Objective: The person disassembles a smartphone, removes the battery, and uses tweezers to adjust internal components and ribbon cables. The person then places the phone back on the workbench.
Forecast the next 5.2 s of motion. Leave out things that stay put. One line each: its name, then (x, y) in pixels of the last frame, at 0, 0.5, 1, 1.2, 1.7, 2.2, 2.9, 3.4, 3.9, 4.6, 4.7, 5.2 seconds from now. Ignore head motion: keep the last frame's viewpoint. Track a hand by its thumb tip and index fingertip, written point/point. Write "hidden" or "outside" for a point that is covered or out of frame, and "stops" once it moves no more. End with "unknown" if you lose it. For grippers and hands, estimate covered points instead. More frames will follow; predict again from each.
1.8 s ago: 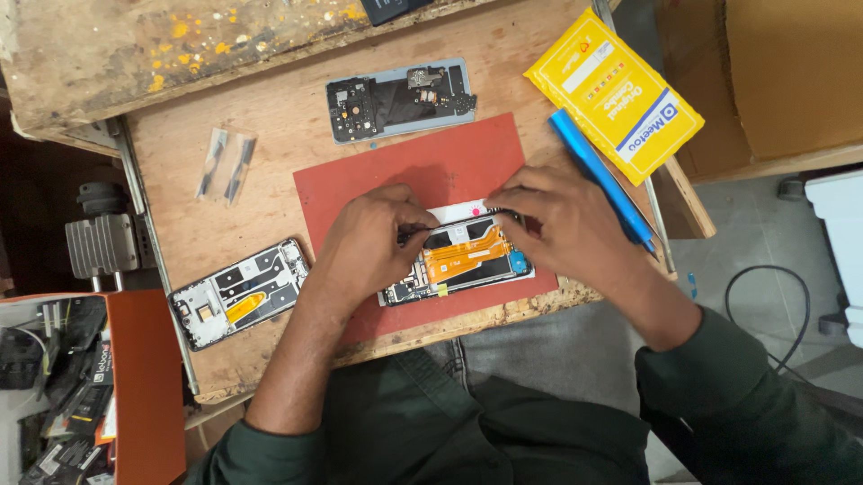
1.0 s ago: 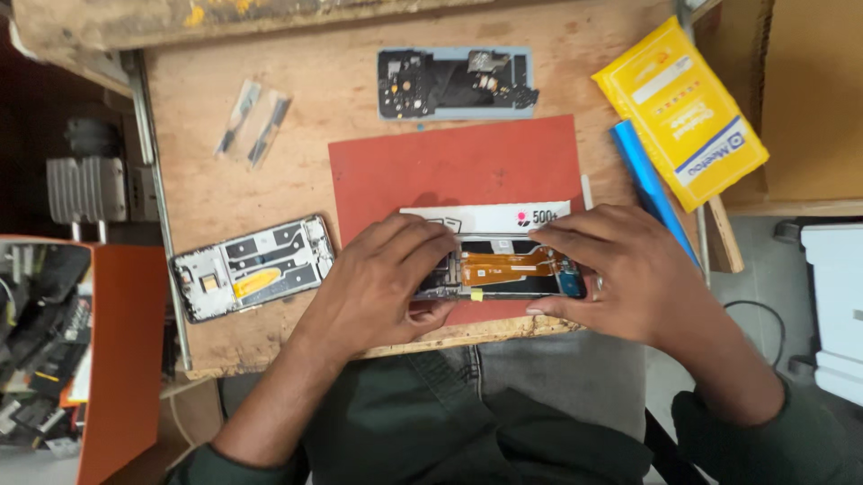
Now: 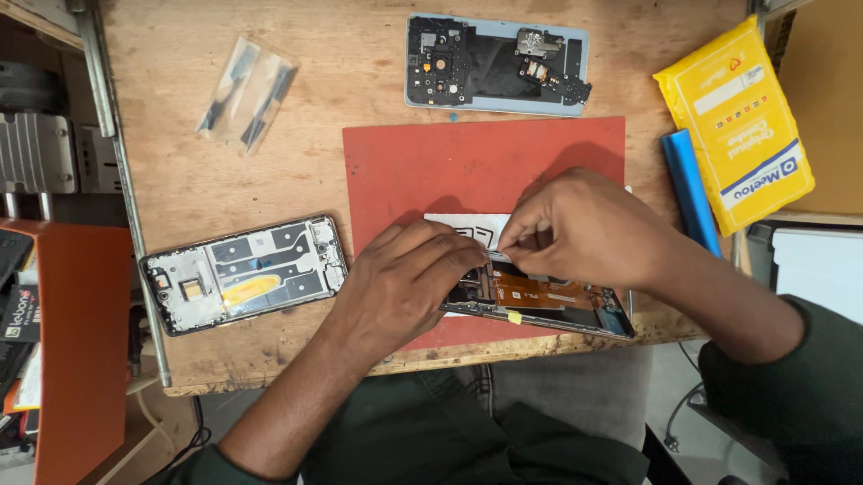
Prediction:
left hand: (457, 273)/(477, 255) (460, 276)/(478, 256) (462, 276)/(482, 252) (452, 276)/(458, 265) (447, 275)/(453, 267) (442, 273)/(444, 267) (441, 274)/(448, 267) (434, 275)/(445, 266) (441, 277)/(446, 270) (444, 276)/(462, 266) stops
right hand: (516, 261)/(509, 243) (516, 262)/(510, 247) (516, 257)/(512, 242) (519, 256)/(519, 244) (517, 259)/(517, 245) (535, 265)/(533, 253) (522, 268)/(524, 248) (519, 262)/(521, 246) (524, 264)/(532, 246) (547, 273)/(547, 259) (545, 272)/(545, 259) (524, 270)/(523, 250)

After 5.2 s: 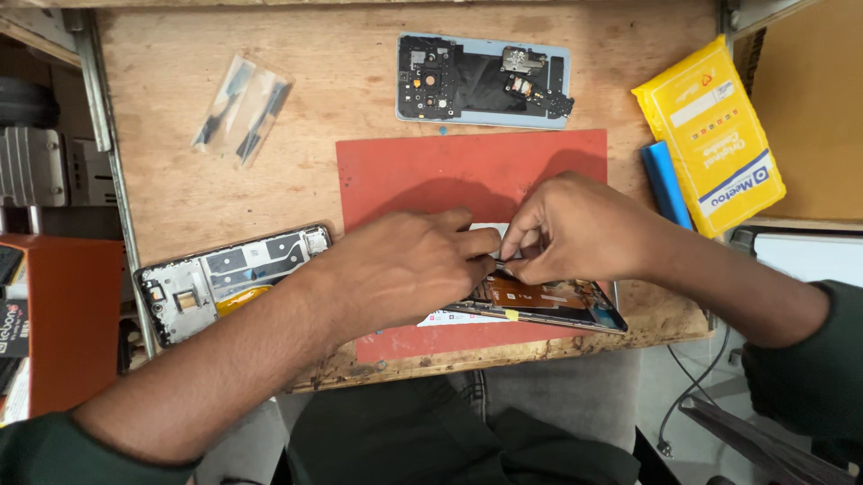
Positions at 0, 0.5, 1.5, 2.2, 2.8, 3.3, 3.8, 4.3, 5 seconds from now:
metal tweezers: (616, 288) (616, 288) (616, 288) (616, 288) (616, 288) (616, 288) hidden hidden (607, 251)
left hand: (431, 283)/(454, 274) (432, 282)/(450, 274) (436, 282)/(460, 273) (438, 279)/(455, 270) (444, 282)/(474, 267) (448, 285)/(479, 267) (450, 286)/(488, 264) (436, 287)/(489, 265) (422, 285)/(490, 264)
right hand: (514, 276)/(513, 256) (512, 276)/(508, 254) (512, 270)/(510, 256) (511, 276)/(514, 254) (521, 278)/(513, 258) (519, 277)/(514, 260) (523, 279)/(523, 264) (536, 290)/(525, 276) (610, 286)/(624, 285)

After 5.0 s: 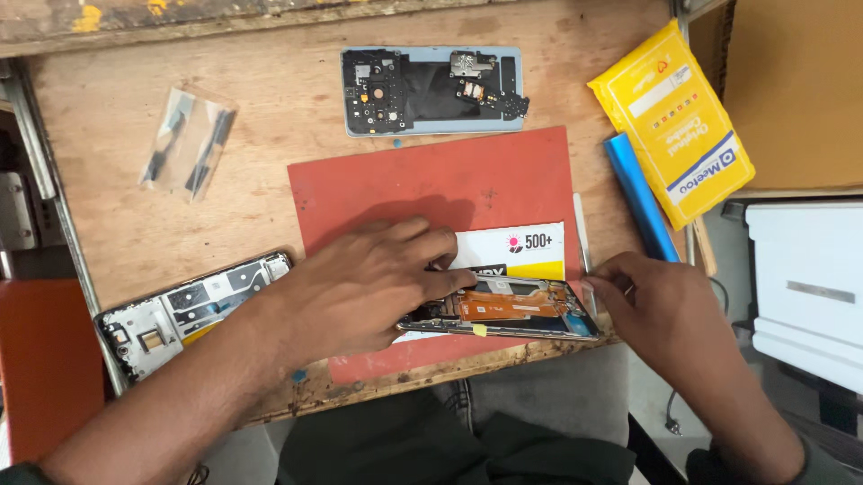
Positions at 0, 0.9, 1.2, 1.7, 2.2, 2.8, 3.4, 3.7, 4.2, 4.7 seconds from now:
open smartphone with orange ribbon cable: (499, 307) (491, 326) (490, 325) (493, 325) (492, 323) (491, 326) (493, 328) (492, 335) (500, 332) (489, 319)
metal tweezers: (584, 251) (579, 257) (566, 268) (563, 258) (563, 262) (562, 258) (524, 249) (485, 276) (491, 271) (570, 228)
left hand: (394, 300)/(462, 274) (406, 324)/(466, 288) (427, 343)/(465, 292) (421, 330)/(462, 289) (443, 358)/(466, 291) (436, 353)/(461, 290) (429, 344)/(462, 292) (409, 324)/(464, 292) (405, 313)/(452, 289) (415, 291)/(436, 274)
right hand: (590, 285)/(606, 283) (526, 280)/(535, 265) (513, 292)/(514, 279) (512, 285)/(515, 273) (514, 287)/(515, 272) (513, 286)/(513, 274) (520, 282)/(505, 281) (488, 300)/(484, 286) (494, 297)/(489, 295) (559, 247)/(532, 261)

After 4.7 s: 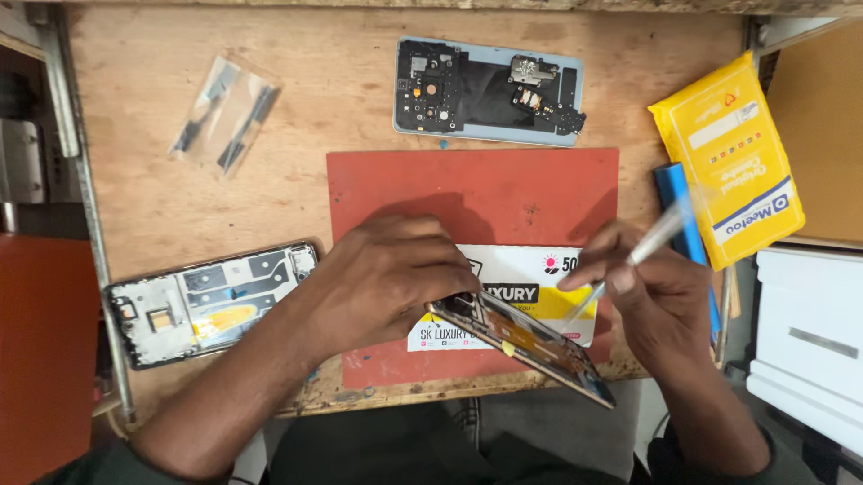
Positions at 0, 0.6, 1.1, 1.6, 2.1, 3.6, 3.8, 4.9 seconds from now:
metal tweezers: (630, 259) (599, 282) (601, 281) (601, 282) (600, 279) (609, 279) (607, 279) (599, 273)
left hand: (444, 298)/(470, 284) (436, 298)/(477, 279) (433, 299)/(479, 284) (435, 301)/(481, 285) (424, 301)/(480, 288) (450, 310)/(487, 294) (471, 320)/(491, 293) (469, 324)/(504, 299)
right hand: (604, 272)/(570, 280) (540, 297)/(544, 283) (546, 298)/(546, 283) (546, 300)/(547, 285) (555, 298)/(551, 283) (564, 299)/(559, 286) (563, 300)/(559, 286) (553, 291)/(553, 278)

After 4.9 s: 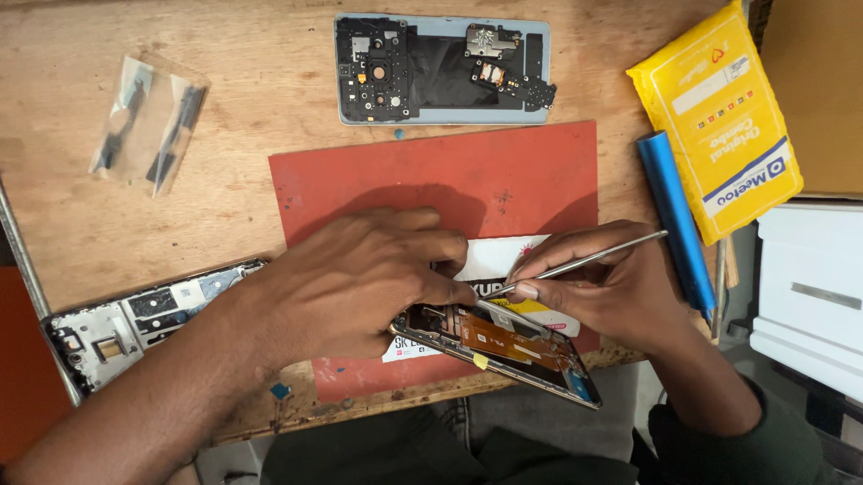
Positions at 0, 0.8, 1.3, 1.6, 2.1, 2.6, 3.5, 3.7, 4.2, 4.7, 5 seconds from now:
metal tweezers: (573, 265) (573, 269) (577, 266) (572, 269) (573, 271) (572, 267) (577, 268) (577, 267) (583, 266) (592, 267) (595, 268)
left hand: (435, 337)/(472, 306) (444, 347)/(471, 309) (445, 340)/(472, 307) (440, 339)/(473, 308) (447, 342)/(473, 305) (453, 347)/(472, 305) (441, 334)/(473, 301) (441, 335)/(471, 301) (447, 342)/(474, 296) stops
right hand: (527, 288)/(527, 275) (527, 292)/(528, 281) (532, 288)/(529, 277) (529, 289)/(528, 276) (523, 296)/(525, 282) (523, 289)/(523, 279) (532, 289)/(529, 279) (533, 289)/(530, 280) (538, 289)/(535, 280) (544, 291)/(541, 282) (549, 291)/(545, 279)

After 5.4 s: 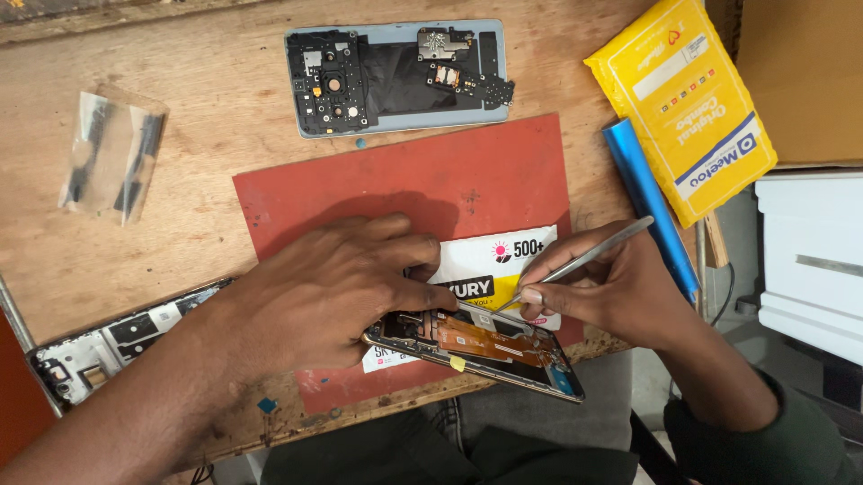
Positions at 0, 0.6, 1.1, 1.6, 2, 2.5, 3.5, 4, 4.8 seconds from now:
metal tweezers: (574, 264) (551, 264) (552, 266) (552, 271) (543, 268) (548, 268) (546, 265) (547, 263) (555, 262)
left hand: (429, 352)/(454, 305) (436, 358)/(453, 307) (439, 362)/(450, 312) (439, 362)/(454, 312) (427, 357)/(448, 313) (433, 361)/(456, 312) (439, 358)/(451, 312) (437, 355)/(455, 310) (354, 336)/(460, 306)
right hand: (530, 293)/(528, 281) (502, 291)/(501, 281) (504, 291)/(503, 281) (502, 295)/(501, 281) (501, 292)/(503, 282) (500, 295)/(502, 282) (499, 291)/(502, 281) (504, 293)/(503, 282) (510, 292)/(507, 283)

